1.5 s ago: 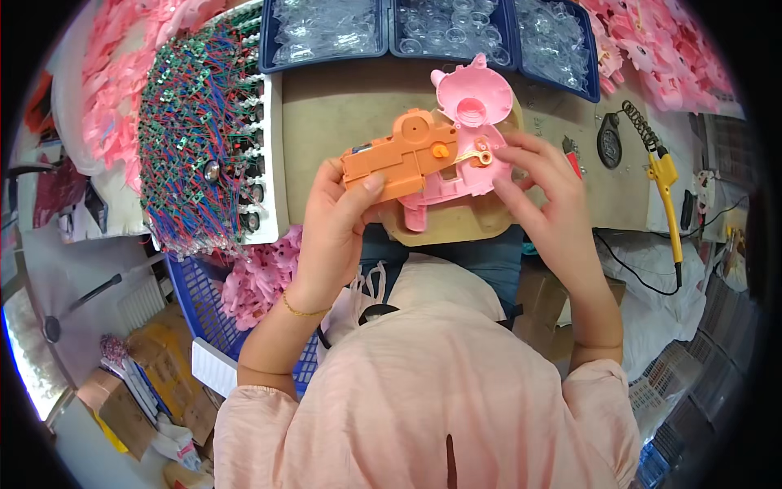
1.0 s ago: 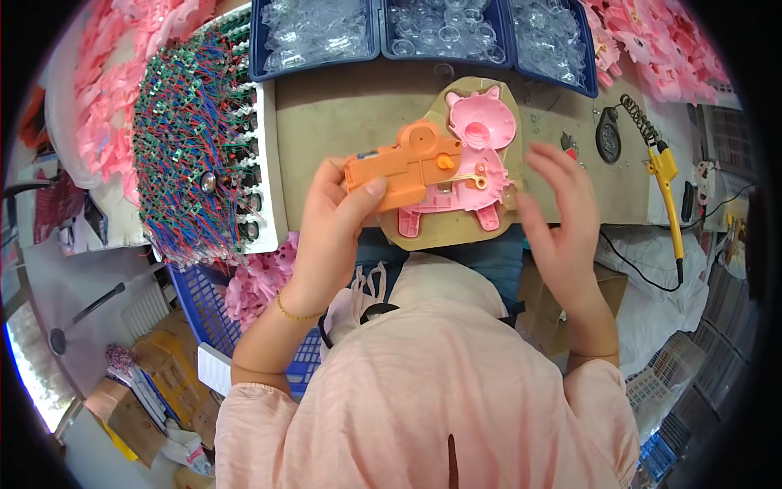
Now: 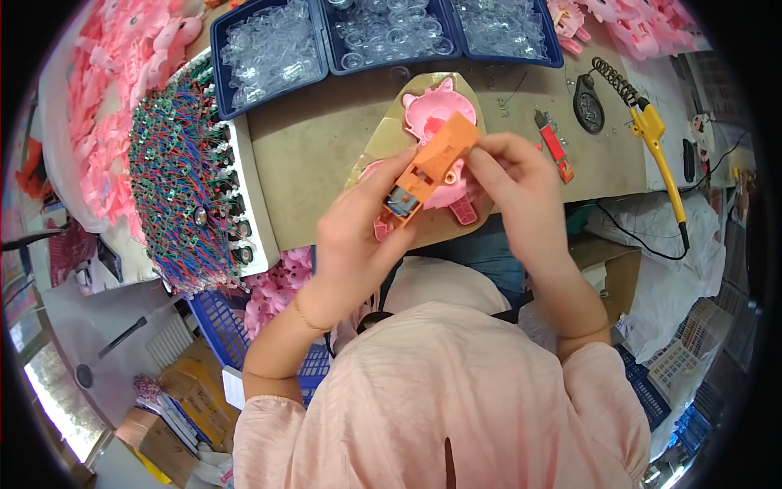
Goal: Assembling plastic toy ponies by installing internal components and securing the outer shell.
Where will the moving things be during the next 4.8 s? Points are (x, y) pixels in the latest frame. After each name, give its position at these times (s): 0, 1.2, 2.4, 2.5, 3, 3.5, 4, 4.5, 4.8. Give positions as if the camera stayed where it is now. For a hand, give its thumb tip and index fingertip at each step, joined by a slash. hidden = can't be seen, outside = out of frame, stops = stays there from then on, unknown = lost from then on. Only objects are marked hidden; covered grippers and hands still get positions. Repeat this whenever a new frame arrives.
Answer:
orange gearbox module: (430, 166) (458, 176) (438, 179) stops
wire harness with circuit board, LEDs and speaker: hidden hidden (312, 204) (321, 200) (341, 204) (303, 203) (317, 209) (334, 202) (360, 209)
left hand: (408, 221)/(406, 155) (253, 244)/(243, 245) (286, 216)/(286, 189) (297, 215)/(295, 184) (352, 222)/(336, 180) (275, 212)/(288, 194) (292, 200)/(313, 192) (301, 202)/(316, 180) (300, 204)/(328, 194)
right hand: (471, 163)/(464, 151) (524, 163)/(506, 129) (411, 236)/(398, 223) (426, 243)/(412, 227) (360, 193)/(355, 179) (401, 211)/(376, 201) (386, 228)/(365, 220) (393, 194)/(391, 176) (414, 180)/(407, 179)

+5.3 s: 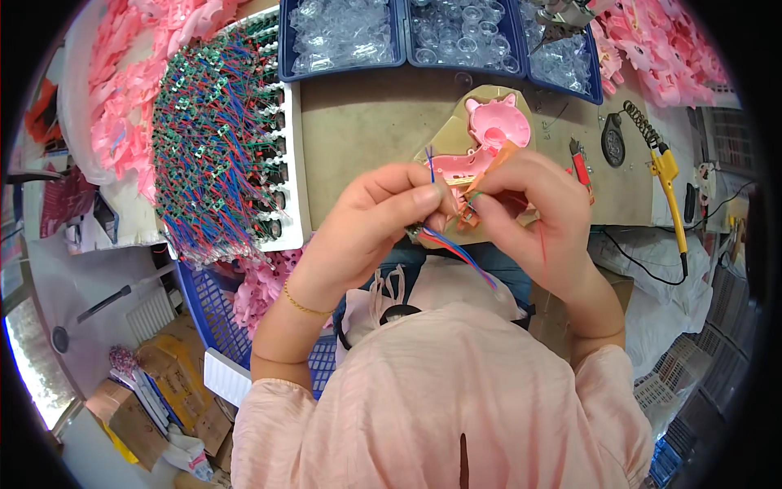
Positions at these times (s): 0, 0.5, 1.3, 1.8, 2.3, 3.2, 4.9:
orange gearbox module: (484, 181) (484, 181) (484, 181) (484, 181) (496, 177) (497, 161) (497, 161)
wire harness with circuit board, LEDs and speaker: (428, 226) (328, 261) (408, 157) (440, 249) (447, 231) (434, 196) (445, 186)
yellow soldering gun: (663, 166) (663, 166) (667, 164) (652, 218) (575, 129) (623, 262) (539, 281)
left hand: (426, 188)/(443, 205) (328, 267)/(330, 272) (438, 173)/(439, 161) (453, 236)/(466, 231) (454, 230)/(462, 222) (458, 213)/(453, 205) (466, 211)/(461, 204)
right hand: (482, 200)/(483, 192) (340, 222)/(348, 215) (667, 181)/(682, 164) (655, 243)/(670, 221) (499, 173)/(535, 136) (629, 305)/(652, 259) (552, 313)/(536, 272)

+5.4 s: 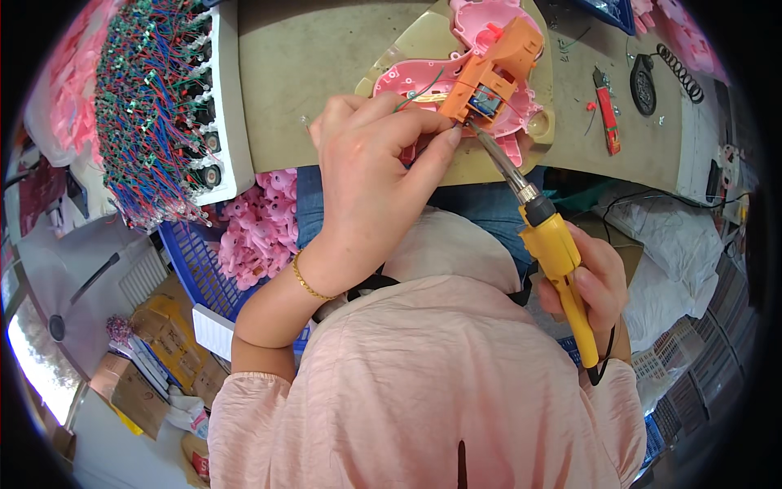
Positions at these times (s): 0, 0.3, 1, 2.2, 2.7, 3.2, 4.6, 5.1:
wire harness with circuit board, LEDs and speaker: (415, 100) (415, 100) (427, 125) (421, 135) (424, 135) (428, 133) (423, 154) (423, 155)
yellow soldering gun: (551, 246) (562, 252) (589, 256) (587, 225) (586, 231) (605, 230) (581, 244) (579, 239)
left hand: (450, 140)/(440, 136) (450, 141)/(439, 137) (424, 138)/(419, 125) (456, 127)/(442, 127) (456, 127)/(445, 129) (457, 127)/(446, 129) (465, 143)/(458, 137) (464, 141)/(457, 135)
right hand: (553, 287)/(561, 229) (549, 286)/(563, 240) (592, 295)/(576, 234) (578, 290)/(631, 251) (576, 311)/(631, 254) (588, 289)/(638, 236) (566, 301)/(621, 256) (571, 294)/(614, 243)

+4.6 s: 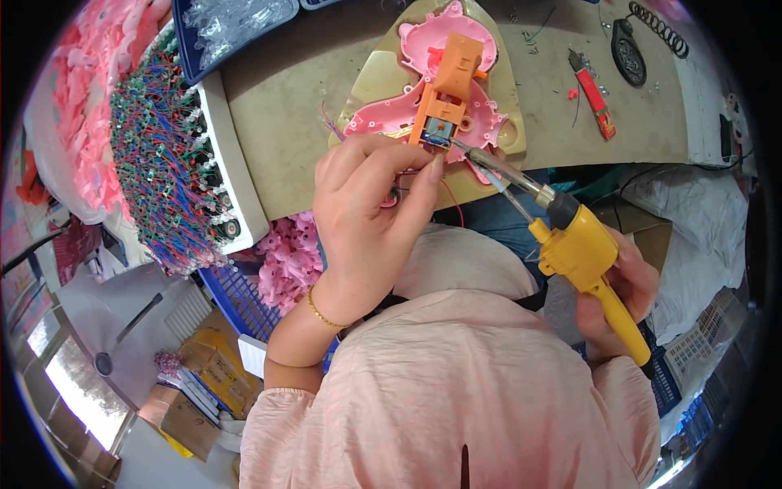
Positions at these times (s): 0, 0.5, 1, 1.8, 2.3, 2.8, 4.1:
orange gearbox module: (447, 94) (447, 94) (447, 94) (447, 94) (449, 90) (417, 121) (415, 111)
wire harness with circuit board, LEDs and speaker: (397, 189) (397, 190) (396, 192) (386, 179) (415, 174) (399, 197) hidden
yellow soldering gun: (575, 247) (569, 243) (559, 253) (634, 213) (670, 194) (647, 172) (570, 226)
left hand: (437, 170)/(427, 166) (435, 168)/(426, 165) (433, 167)/(424, 166) (404, 183)/(425, 167) (426, 111)/(420, 93) (410, 142)/(408, 127) unknown
right hand: (568, 308)/(618, 255) (569, 300)/(606, 243) (555, 310)/(595, 263) (631, 276)/(658, 217) (677, 235)/(689, 200) (662, 227)/(677, 177) (567, 294)/(617, 243)

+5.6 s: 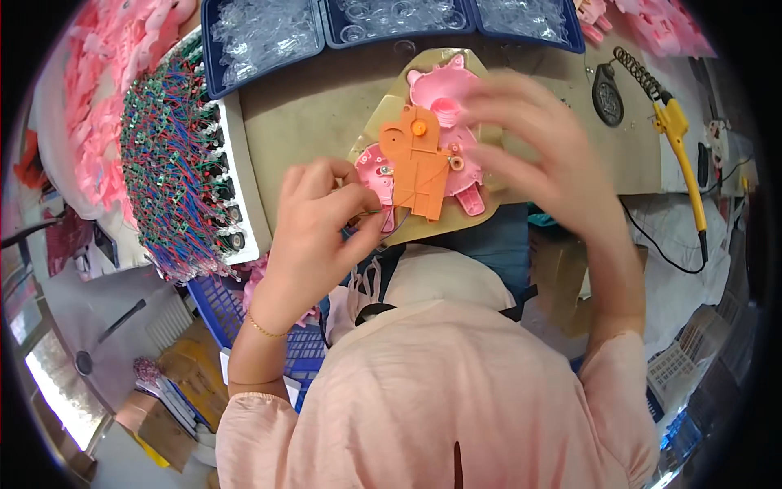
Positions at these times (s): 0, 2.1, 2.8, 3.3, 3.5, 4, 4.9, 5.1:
orange gearbox module: (415, 161) (415, 161) (443, 180) (422, 225) stops
wire harness with circuit board, LEDs and speaker: (373, 220) (381, 162) (384, 153) (400, 138) (395, 132) (411, 114) (391, 135) (405, 139)
left hand: (375, 214)/(366, 201) (369, 234)/(372, 183) (365, 173)/(359, 147) (395, 118)/(399, 117) (396, 114)/(402, 109) (426, 117)/(414, 95) (389, 100)/(396, 107) (410, 137)/(409, 117)
right hand: (484, 148)/(479, 130) (374, 170)/(364, 141) (483, 159)/(481, 137) (468, 218)/(467, 207) (420, 72)/(412, 65) (455, 109)/(452, 95) (474, 200)/(470, 190) (489, 191)/(478, 175)

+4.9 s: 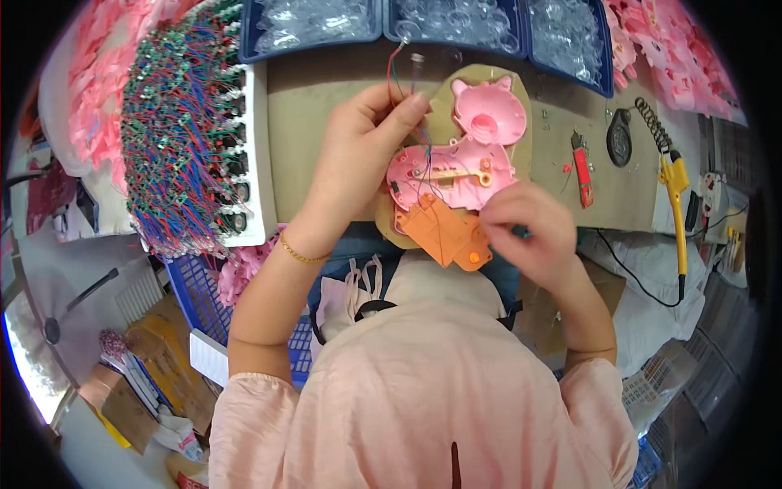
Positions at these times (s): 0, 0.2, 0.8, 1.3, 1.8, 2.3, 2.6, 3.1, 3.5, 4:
orange gearbox module: (445, 233) (445, 233) (445, 233) (445, 233) (445, 233) (463, 192) (451, 185) (447, 183) (464, 175) (452, 178)
wire harness with circuit board, LEDs and speaker: (423, 141) (435, 147) (437, 149) (444, 133) (435, 140) (409, 145) (409, 136) (409, 136) (409, 136) (410, 125)
left hand: (428, 105)/(430, 114) (440, 145)/(441, 125) (434, 132)/(428, 119) (442, 137)/(439, 124) (446, 130)/(440, 121) (417, 110)/(428, 109) (380, 174)/(378, 146) (387, 227)/(403, 196) (445, 205)/(464, 164) (401, 153)/(389, 140)
right hand: (492, 215)/(491, 206) (508, 209)/(500, 192) (453, 176)/(455, 166) (466, 174)/(463, 165) (462, 185)/(460, 168) (483, 224)/(480, 165) (482, 210)/(460, 156) (480, 216)/(466, 151) (492, 209)/(500, 156) (441, 90)/(428, 72)

